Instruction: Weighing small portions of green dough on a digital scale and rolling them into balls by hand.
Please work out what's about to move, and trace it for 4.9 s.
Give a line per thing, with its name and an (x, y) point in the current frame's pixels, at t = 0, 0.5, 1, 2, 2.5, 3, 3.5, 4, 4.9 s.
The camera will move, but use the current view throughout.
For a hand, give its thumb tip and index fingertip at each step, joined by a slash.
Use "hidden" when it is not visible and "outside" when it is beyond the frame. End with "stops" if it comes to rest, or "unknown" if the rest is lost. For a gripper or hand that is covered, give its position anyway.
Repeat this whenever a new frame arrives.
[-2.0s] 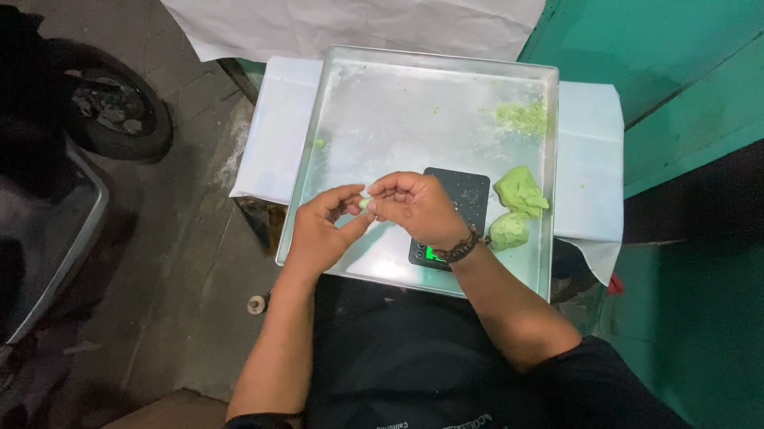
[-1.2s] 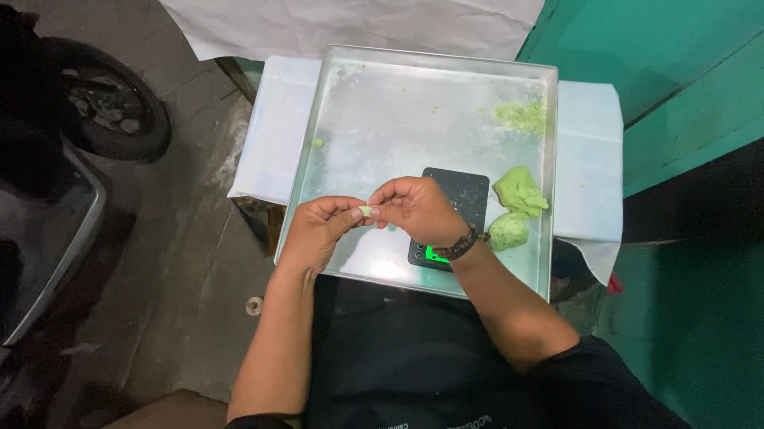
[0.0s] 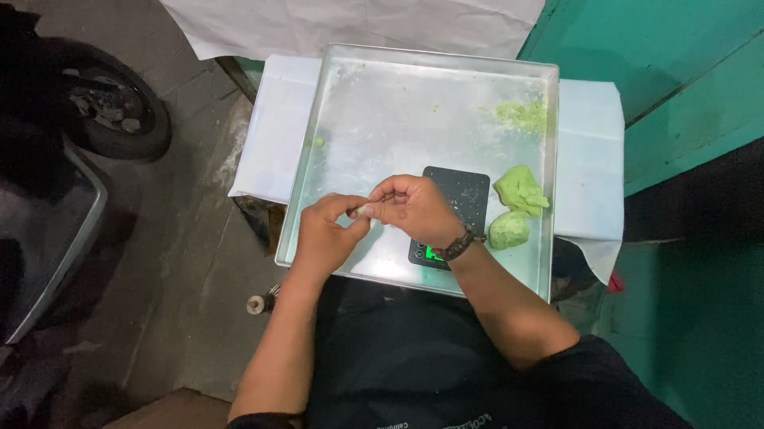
left hand: (369, 214)/(366, 203) (366, 214)/(362, 202) (361, 211)/(360, 200) (372, 224)/(370, 205) (364, 217)/(365, 206) (360, 220)/(360, 203) (361, 211)/(359, 201) (358, 210)/(361, 203) (359, 212)/(355, 192)

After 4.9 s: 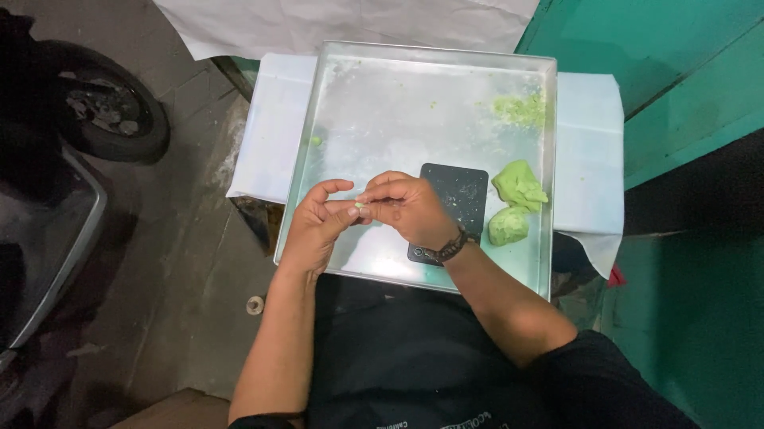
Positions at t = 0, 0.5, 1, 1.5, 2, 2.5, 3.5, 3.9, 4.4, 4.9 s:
left hand: (358, 209)/(354, 189) (356, 189)/(363, 173) (340, 194)/(352, 175) (453, 296)/(454, 201) (447, 288)/(444, 193) (435, 270)/(431, 179) (431, 231)/(416, 167) (437, 226)/(427, 157) (450, 205)/(437, 137) (449, 240)/(443, 159)
right hand: (362, 211)/(360, 199) (351, 216)/(355, 211) (367, 198)/(349, 206) (451, 159)/(383, 140) (445, 155)/(376, 140) (423, 212)/(380, 157) (439, 162)/(374, 152) (416, 171)/(366, 154) (464, 122)/(402, 101) (436, 161)/(385, 140)

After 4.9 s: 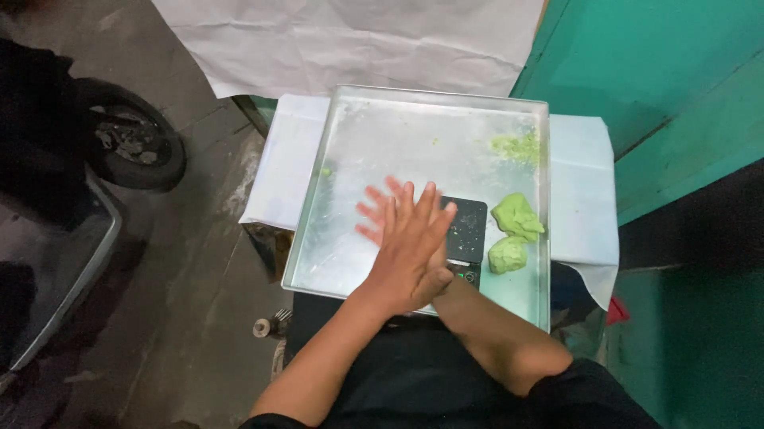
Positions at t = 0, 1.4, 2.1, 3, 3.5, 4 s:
left hand: (451, 274)/(448, 199) (434, 259)/(426, 194) (452, 271)/(448, 205) (458, 286)/(452, 212) (438, 262)/(432, 196) (447, 272)/(442, 203)
right hand: (442, 200)/(395, 180) (456, 205)/(405, 181) (448, 210)/(394, 188) (460, 232)/(424, 185) (453, 196)/(398, 181) (458, 194)/(402, 179)

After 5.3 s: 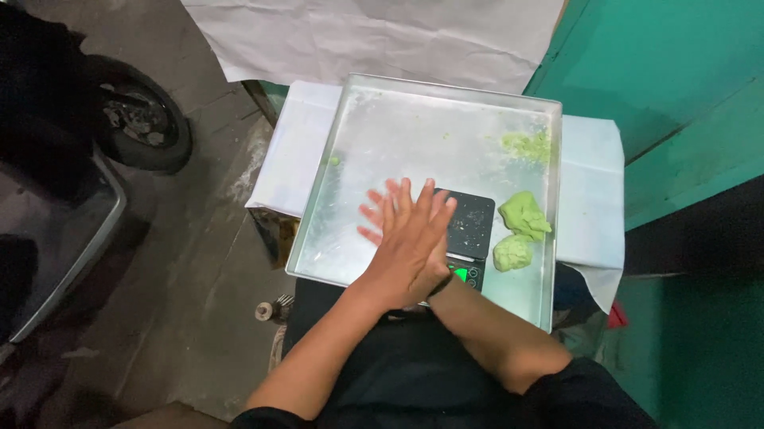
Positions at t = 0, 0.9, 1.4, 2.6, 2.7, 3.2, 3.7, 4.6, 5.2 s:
left hand: (451, 266)/(447, 196) (443, 257)/(438, 190) (435, 252)/(432, 190) (443, 261)/(438, 192) (433, 249)/(427, 188) (434, 250)/(430, 192) (447, 266)/(447, 196) (448, 270)/(448, 198) (436, 254)/(434, 192)
right hand: (480, 196)/(436, 186) (483, 200)/(439, 191) (487, 206)/(442, 196) (455, 182)/(399, 171) (456, 183)/(399, 171) (451, 183)/(397, 169) (452, 195)/(409, 169) (452, 195)/(394, 177) (458, 193)/(399, 176)

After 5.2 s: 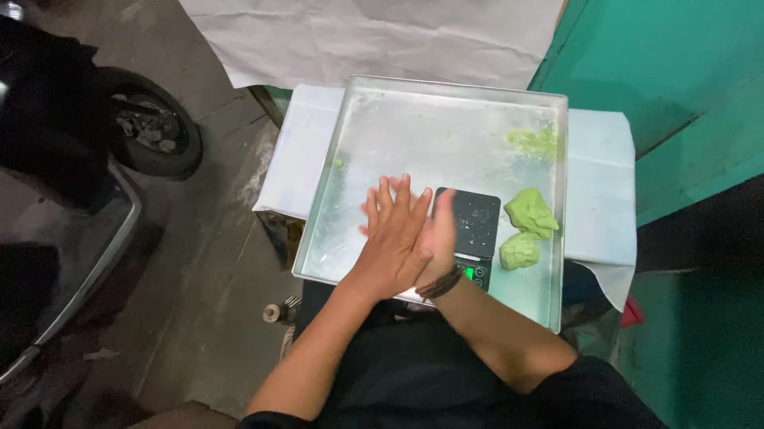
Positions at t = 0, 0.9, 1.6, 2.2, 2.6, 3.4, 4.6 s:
left hand: (433, 255)/(430, 193) (444, 256)/(441, 193) (436, 250)/(434, 190) (446, 262)/(446, 196) (446, 262)/(445, 198) (442, 264)/(441, 197) (440, 262)/(436, 199)
right hand: (455, 193)/(396, 177) (440, 198)/(392, 180) (436, 217)/(395, 183) (442, 196)/(391, 182) (459, 184)/(399, 174) (448, 189)/(391, 177) (447, 191)/(388, 180)

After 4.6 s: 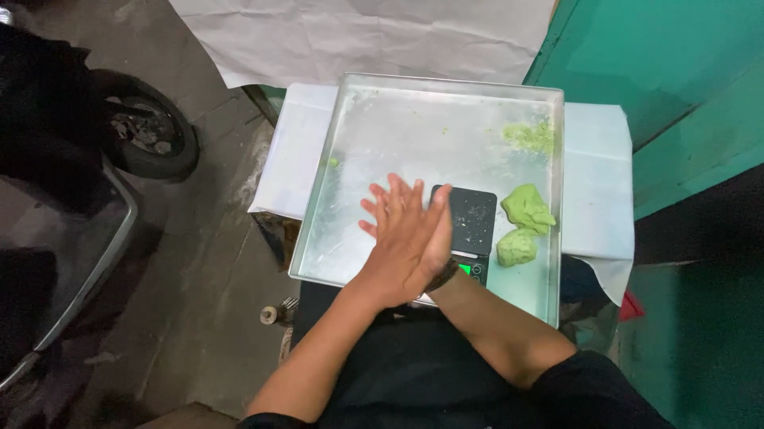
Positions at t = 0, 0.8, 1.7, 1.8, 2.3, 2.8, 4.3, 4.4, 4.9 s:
right hand: (450, 188)/(390, 178) (445, 193)/(390, 176) (459, 185)/(398, 174) (460, 185)/(398, 174) (459, 185)/(399, 174) (458, 184)/(400, 175) (435, 193)/(381, 188) (448, 186)/(391, 179) (450, 186)/(392, 176)

